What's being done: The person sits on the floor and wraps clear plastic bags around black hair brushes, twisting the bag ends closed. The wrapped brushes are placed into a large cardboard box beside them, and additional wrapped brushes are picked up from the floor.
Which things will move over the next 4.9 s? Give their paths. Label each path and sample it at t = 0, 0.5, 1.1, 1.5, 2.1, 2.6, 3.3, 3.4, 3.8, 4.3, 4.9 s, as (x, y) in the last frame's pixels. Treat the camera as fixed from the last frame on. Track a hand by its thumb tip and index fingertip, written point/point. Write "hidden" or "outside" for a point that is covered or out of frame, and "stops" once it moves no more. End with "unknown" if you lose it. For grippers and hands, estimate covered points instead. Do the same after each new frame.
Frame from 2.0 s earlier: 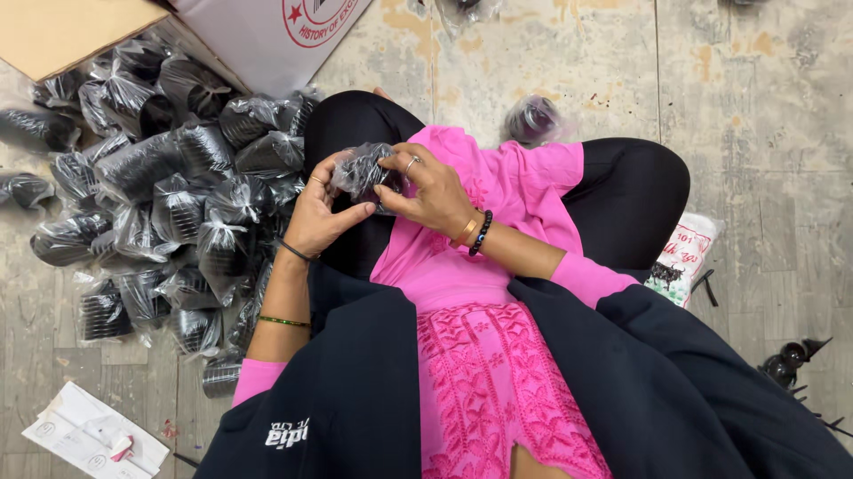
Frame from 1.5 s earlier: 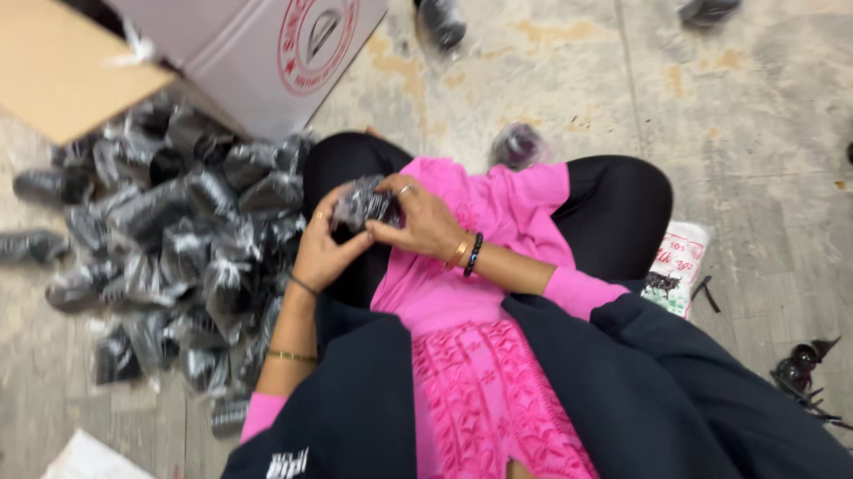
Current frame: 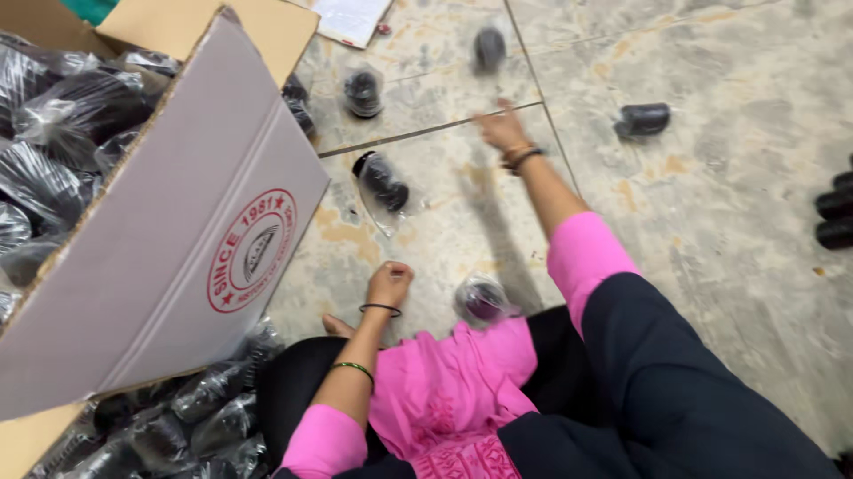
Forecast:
black ribbed stack in clear bag: (381, 182) (395, 197) (425, 260) (432, 317) (441, 419) (437, 438) (391, 423) (391, 419) (396, 420) (380, 423) (386, 411)
left hand: (416, 265)/(409, 264) (429, 270)/(416, 265) (380, 277)/(419, 270) (372, 372)/(419, 359) outside/(431, 476) outside outside/(372, 448) outside/(366, 451) outside/(360, 463) outside outside
right hand: (463, 103)/(492, 84) (365, 204)/(365, 153) (413, 295)/(439, 265) (448, 404)/(469, 371) outside outside outside outside outside outside/(380, 461) outside/(371, 461)

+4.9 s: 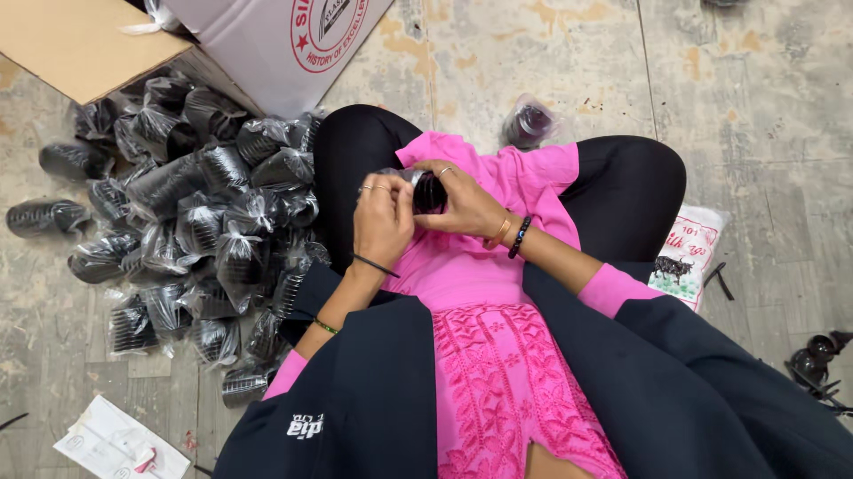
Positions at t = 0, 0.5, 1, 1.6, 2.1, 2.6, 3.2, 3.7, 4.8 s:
black ribbed stack in clear bag: (418, 192) (417, 187) (400, 185) (416, 201) (417, 196) (433, 227) (441, 223) (448, 212) (416, 225)
left hand: (409, 186)/(403, 187) (409, 168)/(404, 172) (361, 173)/(325, 137) (418, 213)/(423, 191) (401, 177)/(422, 179) (419, 194)/(421, 190) (436, 224)/(421, 208) (429, 198)/(416, 189) (391, 176)/(397, 192)
right hand: (419, 218)/(416, 164) (409, 216)/(407, 153) (409, 203)/(409, 168) (421, 218)/(412, 173) (446, 192)/(441, 164) (446, 201)/(436, 196) (483, 233)/(497, 218) (488, 208)/(502, 200) (450, 221)/(453, 214)

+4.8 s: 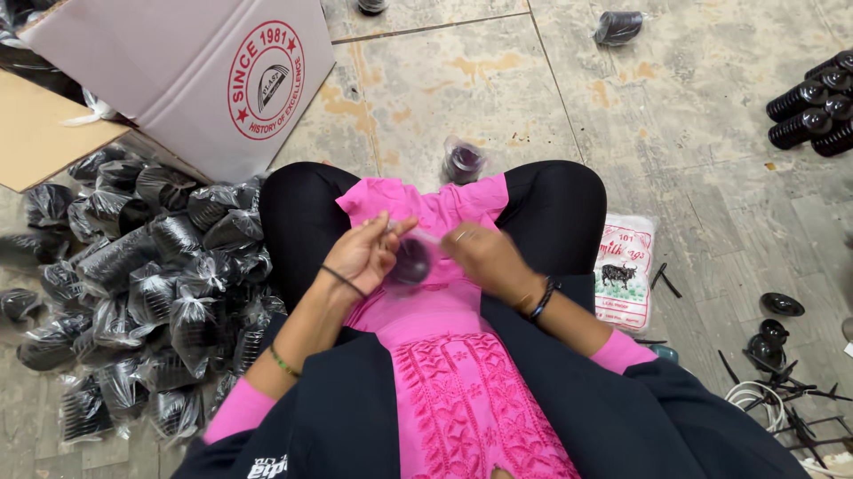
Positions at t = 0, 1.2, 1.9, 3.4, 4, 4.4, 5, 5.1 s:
black ribbed stack in clear bag: (409, 259) (423, 234) (432, 269) (431, 256) (416, 261) (412, 266) (414, 263) (417, 245)
left hand: (377, 215)/(385, 229) (419, 241)/(411, 244) (421, 245)/(413, 250) (424, 243)/(416, 242) (405, 239)/(395, 234) (404, 239)/(395, 230) (401, 231)/(409, 236) (402, 230)/(410, 233)
right hand: (442, 250)/(445, 243) (431, 239)/(435, 232) (433, 241)/(434, 238) (430, 232)/(434, 230) (415, 240)/(416, 235) (415, 249)/(414, 244) (416, 236)/(416, 228) (413, 240)/(415, 229)

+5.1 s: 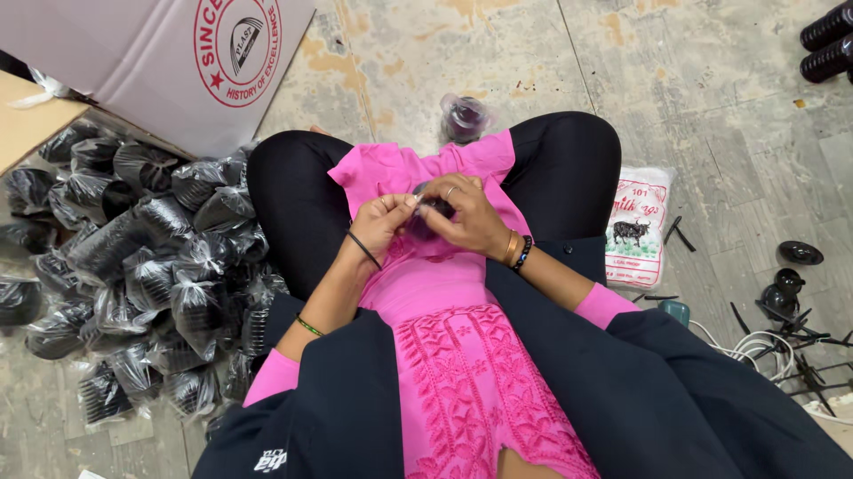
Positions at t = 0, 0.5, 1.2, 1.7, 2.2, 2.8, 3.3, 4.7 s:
black ribbed stack in clear bag: (428, 213) (376, 204) (239, 255) stops
dark ribbed stack in clear bag: (464, 120) (464, 120) (460, 111) (455, 130) (458, 177) (437, 212) (431, 214) (449, 222)
left hand: (412, 200)/(421, 203) (346, 196)/(343, 200) (372, 152)/(364, 141) (430, 113)/(429, 116) (377, 152)/(391, 146) (423, 188)/(423, 186) (405, 193)/(404, 187) (429, 209)/(412, 216)
right hand: (425, 212)/(427, 200) (422, 196)/(428, 191) (446, 116)/(461, 79) (461, 128)/(461, 111) (470, 223)/(455, 147) (446, 232)/(448, 178) (471, 226)/(476, 215) (488, 198)/(496, 193)

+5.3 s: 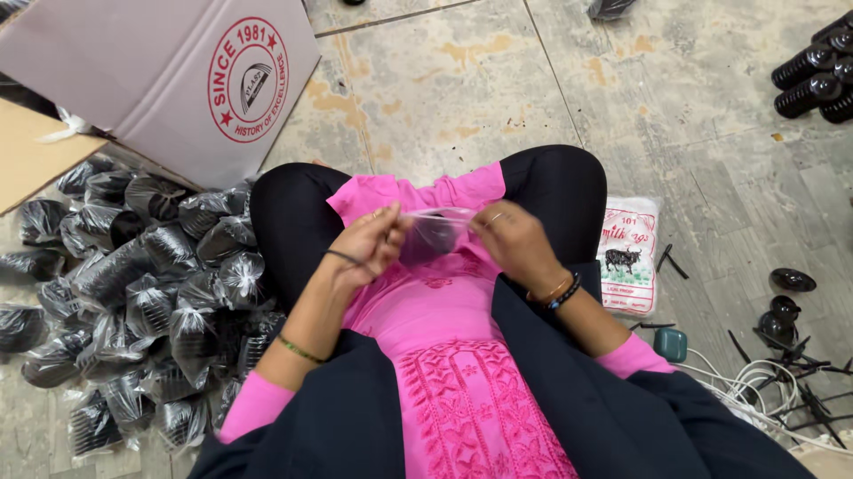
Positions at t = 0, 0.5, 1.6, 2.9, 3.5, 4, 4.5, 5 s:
dark ribbed stack in clear bag: (431, 236) (449, 251) (441, 271) (442, 268) (424, 264) (425, 263) (442, 269) (423, 253)
left hand: (394, 202)/(400, 219) (447, 248)/(434, 255) (433, 255)/(424, 258) (425, 250)/(418, 250) (422, 246)/(413, 249) (419, 257)/(410, 258) (425, 247)/(419, 246) (410, 228)/(400, 235)
right hand: (471, 227)/(479, 222) (455, 233)/(458, 227) (443, 243)/(444, 240) (436, 253)/(435, 247) (429, 248)/(429, 237) (432, 263)/(430, 252) (437, 241)/(437, 241) (431, 235)/(433, 216)

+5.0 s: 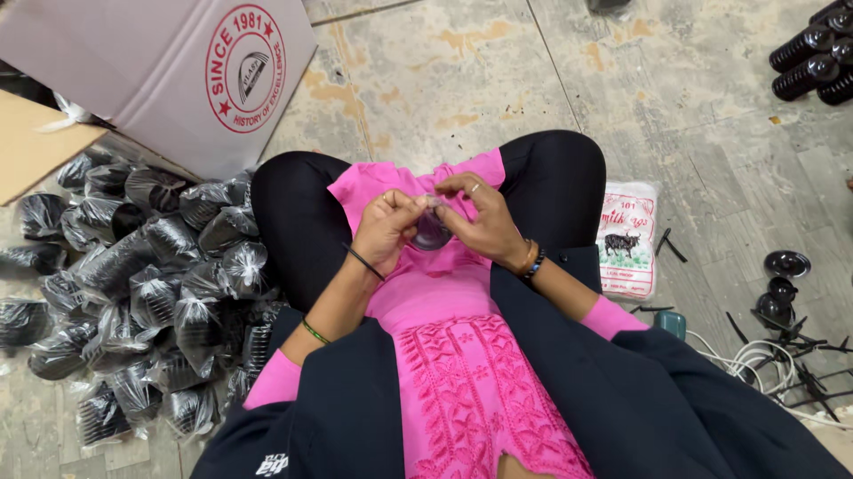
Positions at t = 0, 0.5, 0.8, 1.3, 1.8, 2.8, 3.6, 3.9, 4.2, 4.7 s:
dark ribbed stack in clear bag: (429, 226) (432, 209) (423, 204) (441, 211) (434, 236) (419, 265) (441, 236) (416, 199) (398, 225) (159, 233)
left hand: (415, 203)/(406, 210) (405, 206)/(392, 216) (416, 193)/(410, 203) (441, 207)/(426, 211) (425, 210)/(415, 215) (425, 235)/(413, 233) (420, 210)/(412, 217) (405, 210)/(395, 218) (422, 259)/(374, 189) (201, 229)/(109, 237)
right hand: (437, 207)/(439, 187) (463, 185)/(469, 189) (436, 231)/(442, 223) (451, 215)/(447, 191) (443, 223)/(442, 215) (436, 242)/(433, 236) (440, 225)/(435, 206) (442, 203)/(450, 202) (420, 196)/(419, 198) (413, 185)/(412, 175)

